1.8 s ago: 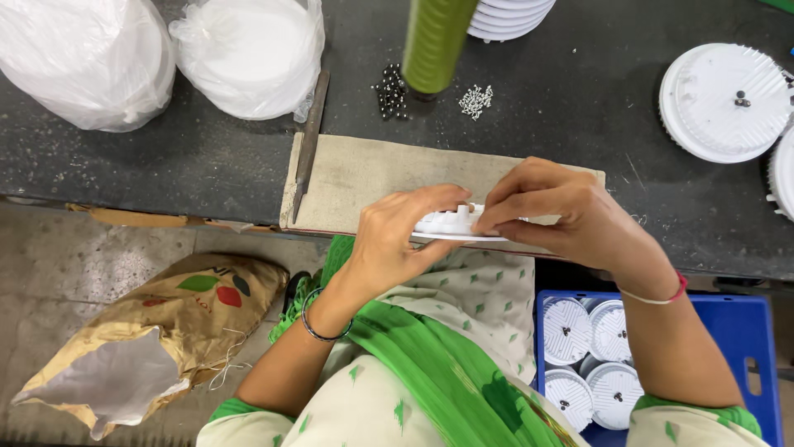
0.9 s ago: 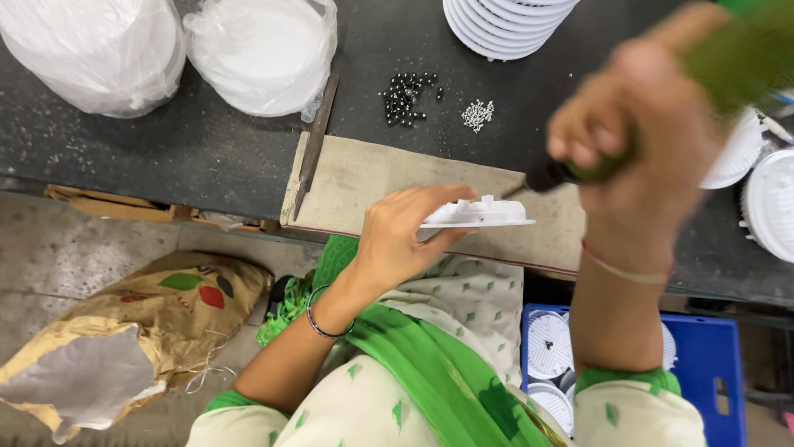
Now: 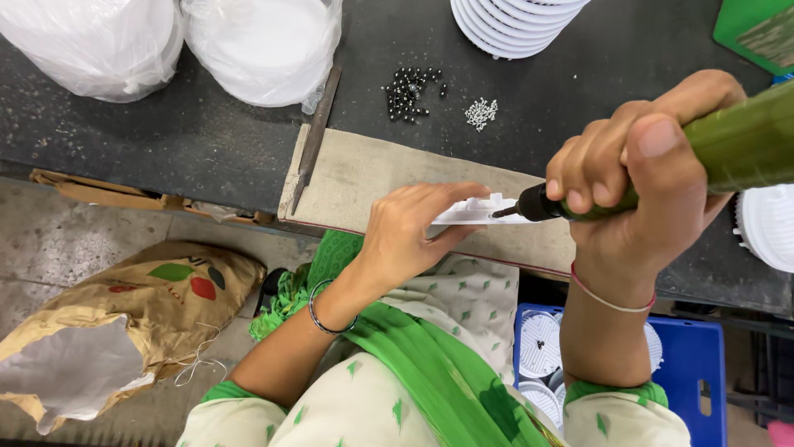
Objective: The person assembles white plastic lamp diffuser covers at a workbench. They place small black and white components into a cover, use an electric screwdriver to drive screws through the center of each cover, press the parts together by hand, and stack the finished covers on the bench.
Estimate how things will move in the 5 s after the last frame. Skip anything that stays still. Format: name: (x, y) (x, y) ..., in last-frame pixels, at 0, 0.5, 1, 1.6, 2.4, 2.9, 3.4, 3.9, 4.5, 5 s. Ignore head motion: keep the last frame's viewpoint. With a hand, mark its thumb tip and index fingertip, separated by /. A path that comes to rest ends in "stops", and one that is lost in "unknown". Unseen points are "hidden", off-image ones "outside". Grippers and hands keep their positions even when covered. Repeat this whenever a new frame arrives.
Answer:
white round lamp housing with diffuser cover: (481, 212) (488, 206) (481, 222) (432, 188) (445, 245) (467, 247) (475, 241) (472, 242) (467, 253) (463, 251)
green electric screwdriver: (689, 159) (719, 157) (706, 53) (490, 7) stops
left hand: (470, 228)/(479, 190) (477, 224)/(486, 180) (466, 241)/(477, 198) (393, 196)/(352, 146) (420, 255)/(446, 241) (424, 255)/(458, 249) (431, 258)/(466, 240) (438, 258)/(466, 241) (452, 270)/(483, 250) (463, 275)/(488, 250)
right hand: (660, 121)/(650, 151) (638, 123)/(652, 128) (611, 47)/(625, 61) (456, 231)/(459, 200) (459, 265)/(476, 222) (534, 147)/(542, 138) (492, 123)/(496, 119) (504, 133)/(504, 127) (518, 283)/(512, 269) (518, 286)/(503, 266)

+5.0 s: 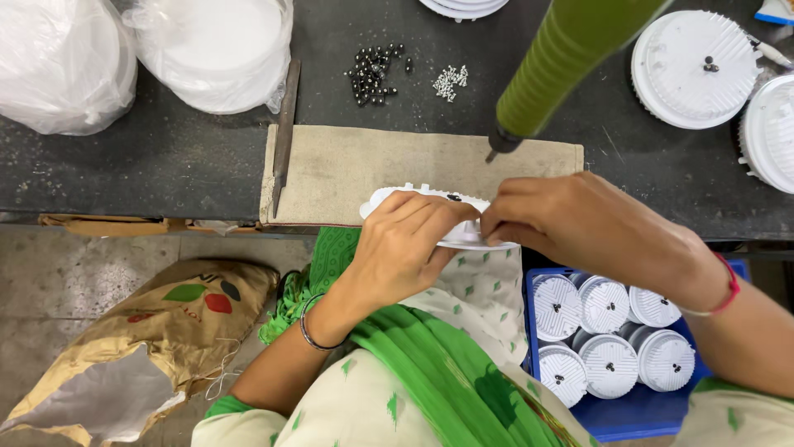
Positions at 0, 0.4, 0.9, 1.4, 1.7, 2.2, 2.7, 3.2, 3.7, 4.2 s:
white round lamp housing with diffuser cover: (444, 219) (443, 215) (444, 198) (431, 191) (432, 188) (447, 186) (451, 183) (447, 171) (444, 205) (452, 199)
green electric screwdriver: (564, 60) (564, 60) (564, 60) outside outside (653, 85) (645, 82) (641, 71) (589, 3) outside
left hand: (450, 242)/(467, 213) (443, 236)/(457, 204) (433, 210)/(430, 183) (434, 204)/(425, 176) (432, 203)/(429, 173) (440, 208)/(453, 177) (440, 207)/(455, 175) (443, 204)/(446, 142) (432, 216)/(435, 180) (411, 212)/(404, 178)
right hand: (502, 243)/(485, 227) (484, 219)/(479, 208) (472, 101)/(477, 66) outside outside/(559, 23) (600, 68)/(591, 120) (585, 74)/(580, 120) (575, 87)/(571, 122) outside/(531, 12) (555, 140)/(515, 101)

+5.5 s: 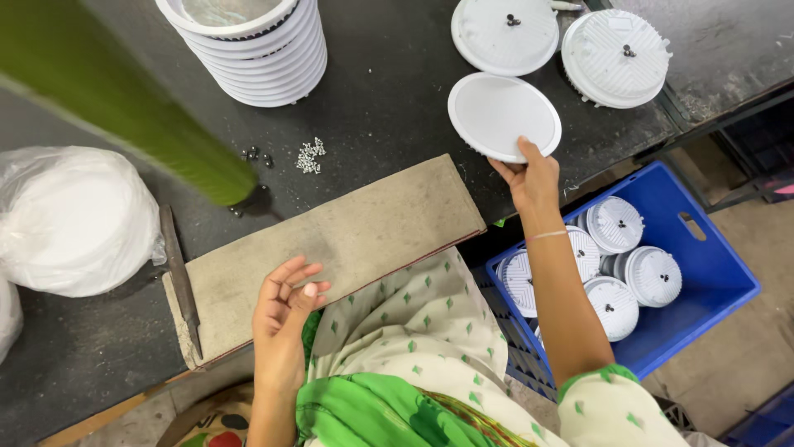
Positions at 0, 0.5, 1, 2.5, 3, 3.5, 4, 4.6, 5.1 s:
white round lamp housing with diffuser cover: (504, 117) (504, 96) (527, 106) stops
white round lamp housing with metal plate: (231, 10) (231, 10) hidden (235, 13) (358, 92) (334, 237) (315, 236) stops
green electric screwdriver: (118, 99) (118, 99) (118, 99) (118, 99) (118, 99) (118, 99) (118, 99) (265, 159) (282, 154)
left hand: (309, 287)/(303, 262) (305, 295)/(302, 271) (351, 292)/(359, 285) (429, 373)/(441, 368) (446, 366)/(444, 368) (341, 304)/(322, 285) (350, 291)/(276, 244) stops
right hand: (524, 140)/(517, 135) (525, 119)/(519, 113) (567, 131)/(575, 118) outside (432, 107)/(421, 90) (395, 261)/(383, 252) (302, 193)/(317, 129) (259, 179)/(281, 184) (281, 179)/(298, 176)

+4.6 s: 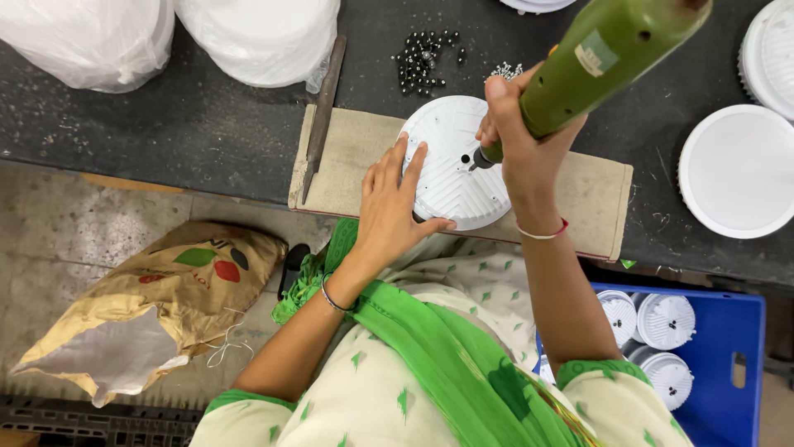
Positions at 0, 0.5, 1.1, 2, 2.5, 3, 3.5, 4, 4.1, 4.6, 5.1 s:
green electric screwdriver: (589, 68) (588, 77) (596, 67) (558, 61) (635, 40) (749, 167) (742, 163) (732, 160) (731, 159) (734, 159) (690, 128)
left hand: (451, 230)/(421, 144) (452, 229)/(421, 143) (452, 229)/(423, 144) (453, 227)/(425, 144) (421, 185)/(400, 128) (390, 49)/(392, 45) (409, 40)/(408, 37) (464, 164)/(469, 158) (466, 172)/(470, 166) (459, 186)/(475, 169) (448, 205)/(471, 174)
right hand: (495, 77)/(508, 95) (502, 90)/(517, 97) (505, 76)/(521, 79) (480, 82)/(497, 82) (547, 56)/(558, 70) (703, 135)/(710, 153) (654, 155)/(662, 172) (642, 151)/(645, 176) (641, 150)/(644, 174) (641, 152)/(647, 174) (580, 140)/(631, 112)

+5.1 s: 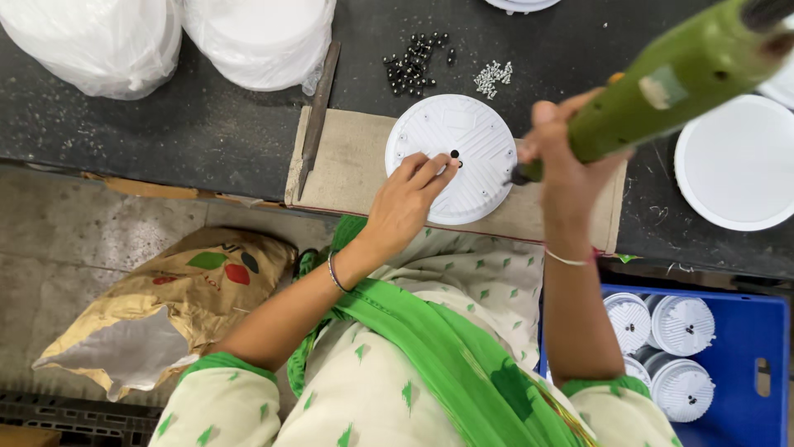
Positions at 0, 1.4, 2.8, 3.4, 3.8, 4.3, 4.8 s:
green electric screwdriver: (645, 97) (541, 68) (505, 50) (524, 63) (531, 61) (526, 56) (533, 46)
left hand: (430, 196)/(452, 164) (434, 189)/(449, 159) (425, 175)/(417, 127) stops
right hand: (545, 119)/(593, 88) (490, 83)/(505, 90) (468, 86)/(484, 88) (483, 83)/(498, 90) (487, 81)/(502, 93) (483, 81)/(497, 90) (479, 71)/(496, 71)

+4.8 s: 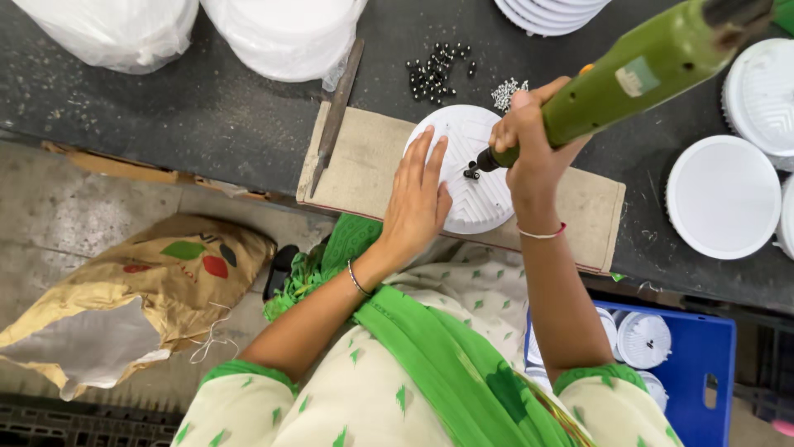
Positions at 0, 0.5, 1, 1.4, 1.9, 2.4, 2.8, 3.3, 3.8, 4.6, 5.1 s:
white round lamp housing with metal plate: (465, 169) (466, 169) (467, 169) (466, 169) (466, 170) (499, 176) (525, 184) (483, 173) stops
green electric screwdriver: (614, 87) (631, 104) (615, 100) (608, 90) (508, 35) stops
small black plastic clip: (471, 175) (470, 176) (471, 176) (471, 176) (471, 176) (517, 179) hidden hidden hidden hidden hidden
clear plastic bag of white discs: (282, 32) (282, 32) (282, 32) (282, 32) (282, 32) (282, 32) (282, 32) (282, 32) (291, 7) (302, 6) (298, 7)
left hand: (443, 186)/(440, 138) (463, 192)/(464, 169) (464, 192)/(463, 170) (464, 191)/(454, 153) (405, 228)/(400, 222) (481, 212)/(478, 190) (466, 219)/(481, 209) (383, 142)/(404, 128) (310, 51)/outside outside outside
right hand: (520, 94)/(536, 96) (531, 96)/(544, 108) (518, 102)/(531, 108) (510, 99)/(528, 99) (548, 122)/(541, 121) (600, 161)/(571, 160) (614, 187)/(583, 171) (552, 190)/(558, 177) (560, 200)/(557, 193) (556, 208)/(551, 201) (547, 208)/(541, 200)

